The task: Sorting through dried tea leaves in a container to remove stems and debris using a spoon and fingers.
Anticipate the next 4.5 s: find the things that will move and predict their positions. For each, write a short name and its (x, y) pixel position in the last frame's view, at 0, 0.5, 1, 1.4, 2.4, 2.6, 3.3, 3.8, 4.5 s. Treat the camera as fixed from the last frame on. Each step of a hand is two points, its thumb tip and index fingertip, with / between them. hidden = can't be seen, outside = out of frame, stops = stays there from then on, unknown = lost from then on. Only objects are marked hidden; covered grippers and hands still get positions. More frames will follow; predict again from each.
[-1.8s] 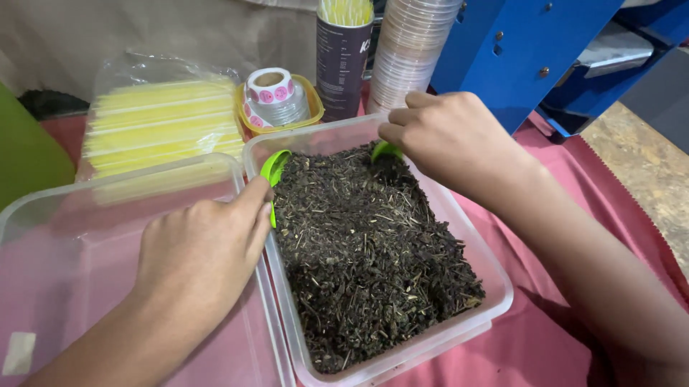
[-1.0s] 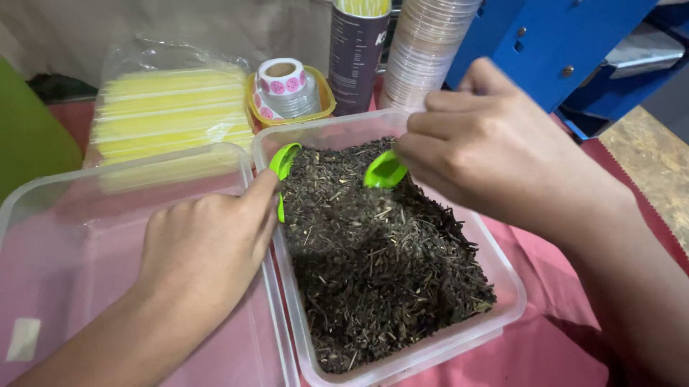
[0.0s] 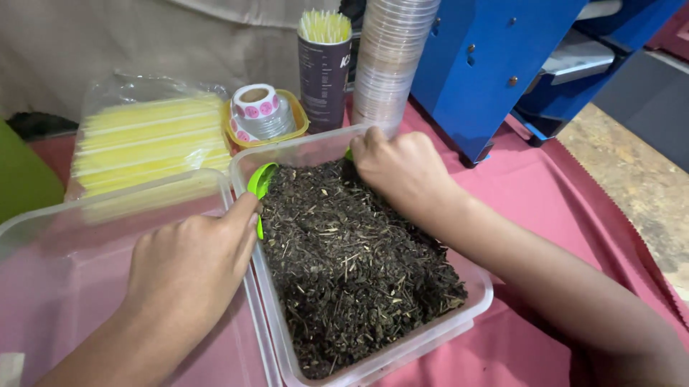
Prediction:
green plastic measuring spoon: (351, 154) (323, 176) (366, 177) (393, 261) hidden hidden (391, 186) (354, 209) (373, 182)
right hand: (376, 148)/(374, 156) (334, 180)/(331, 178) (375, 182)/(360, 172) (391, 246)/(398, 248) (429, 224)/(431, 225) (403, 232)/(439, 219) (424, 172)/(445, 187) (361, 203)/(354, 198) (369, 197)/(363, 188)

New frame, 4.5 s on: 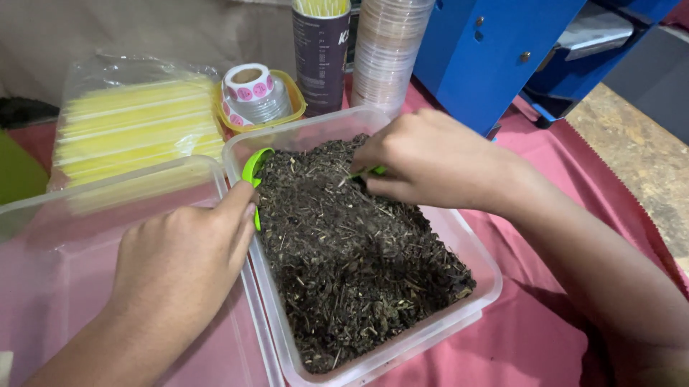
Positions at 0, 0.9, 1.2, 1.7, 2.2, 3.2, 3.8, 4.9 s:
green plastic measuring spoon: (375, 170) (360, 216) (332, 237) (360, 201) (363, 243) (398, 180) (394, 192) (380, 192)
left hand: (247, 221)/(242, 205) (264, 243)/(237, 225) outside/(226, 367) outside outside (333, 213)/(331, 205) (314, 204)/(319, 202) (323, 207)/(324, 208)
right hand: (370, 186)/(364, 176) (370, 202)/(369, 199) (365, 236)/(338, 232) (384, 213)/(365, 198) (405, 231)/(368, 247) (408, 187)/(401, 171) (382, 200)/(380, 174) (360, 280)/(361, 274)

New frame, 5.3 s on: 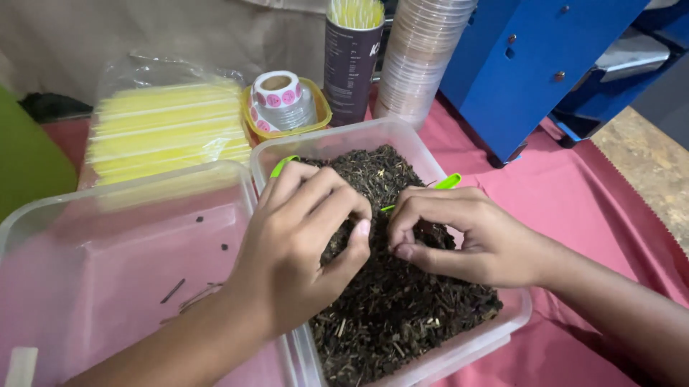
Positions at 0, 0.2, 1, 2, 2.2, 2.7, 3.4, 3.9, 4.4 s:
left hand: (367, 221)/(363, 219) (384, 227)/(377, 221) (397, 234)/(393, 235) (396, 233)/(390, 232) (397, 234)/(391, 235) (393, 233)/(389, 230) (394, 233)/(386, 234) (402, 241)/(400, 237) (404, 243)/(394, 241)
right hand: (397, 250)/(395, 252) (411, 237)/(402, 236) (418, 234)/(405, 222) (421, 226)/(414, 232) (420, 228)/(414, 231) (415, 235)/(411, 232) (416, 237)/(410, 233) (419, 232)/(417, 230) (418, 231)/(418, 228)

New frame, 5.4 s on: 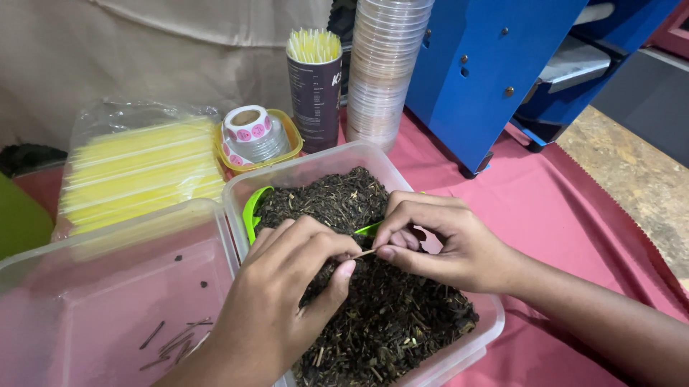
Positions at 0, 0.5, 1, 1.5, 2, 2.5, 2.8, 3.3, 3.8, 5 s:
thin brown tea stem: (364, 254) (365, 256) (363, 254) (364, 258) (365, 258) (363, 257) (366, 261) (366, 266) (362, 271) (360, 271)
left hand: (353, 264)/(356, 256) (348, 261)/(352, 259) (349, 263)/(353, 258) (356, 269)/(355, 264) (353, 268)/(352, 265) (353, 264)/(348, 266) (361, 271)/(353, 268) stops
right hand: (379, 253)/(375, 249) (381, 253)/(369, 250) (379, 253)/(375, 256) (374, 258)/(372, 257) (374, 260)/(374, 256) (376, 258)/(368, 255) (377, 260)/(371, 255) (372, 272)/(371, 266) (373, 272)/(371, 269) (373, 272)/(371, 272)

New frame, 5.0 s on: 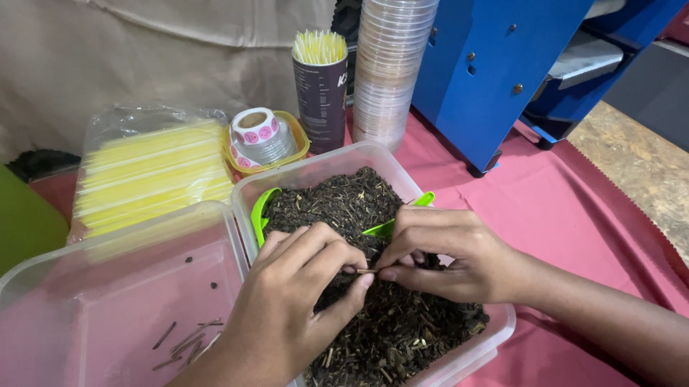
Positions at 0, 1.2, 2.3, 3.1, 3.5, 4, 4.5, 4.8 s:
thin brown tea stem: (367, 271) (367, 272) (371, 266) (373, 260) stops
left hand: (370, 276)/(362, 273) (362, 274)/(362, 269) (366, 271)/(357, 273) (364, 269)/(357, 270) (362, 269)/(360, 259) (361, 271)/(368, 257) (359, 269)/(363, 262) (362, 272)/(363, 262)
right hand: (381, 272)/(378, 272) (382, 274)/(385, 273) (386, 267)/(385, 269) (389, 259)/(387, 257) (396, 251)/(392, 247) (397, 250)/(394, 246) (396, 252)/(389, 248) (390, 256)/(389, 250)

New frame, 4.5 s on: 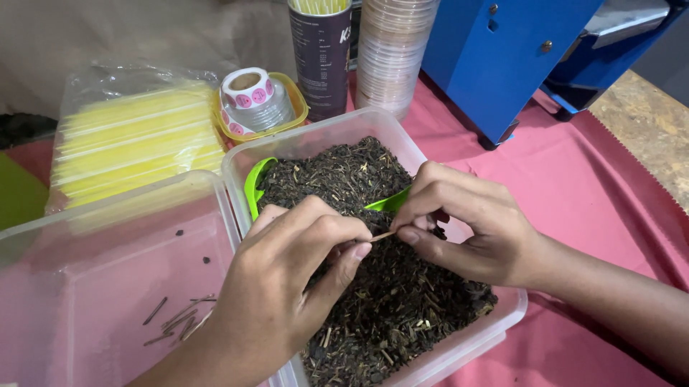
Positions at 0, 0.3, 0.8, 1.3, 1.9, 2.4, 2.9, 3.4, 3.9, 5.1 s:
left hand: (363, 248)/(368, 241) (367, 252)/(367, 240) (365, 248)/(362, 243) (359, 243)/(357, 242) (364, 243)/(360, 248) (366, 245)/(359, 250) (361, 243)/(362, 248) (365, 249)/(363, 253) stops

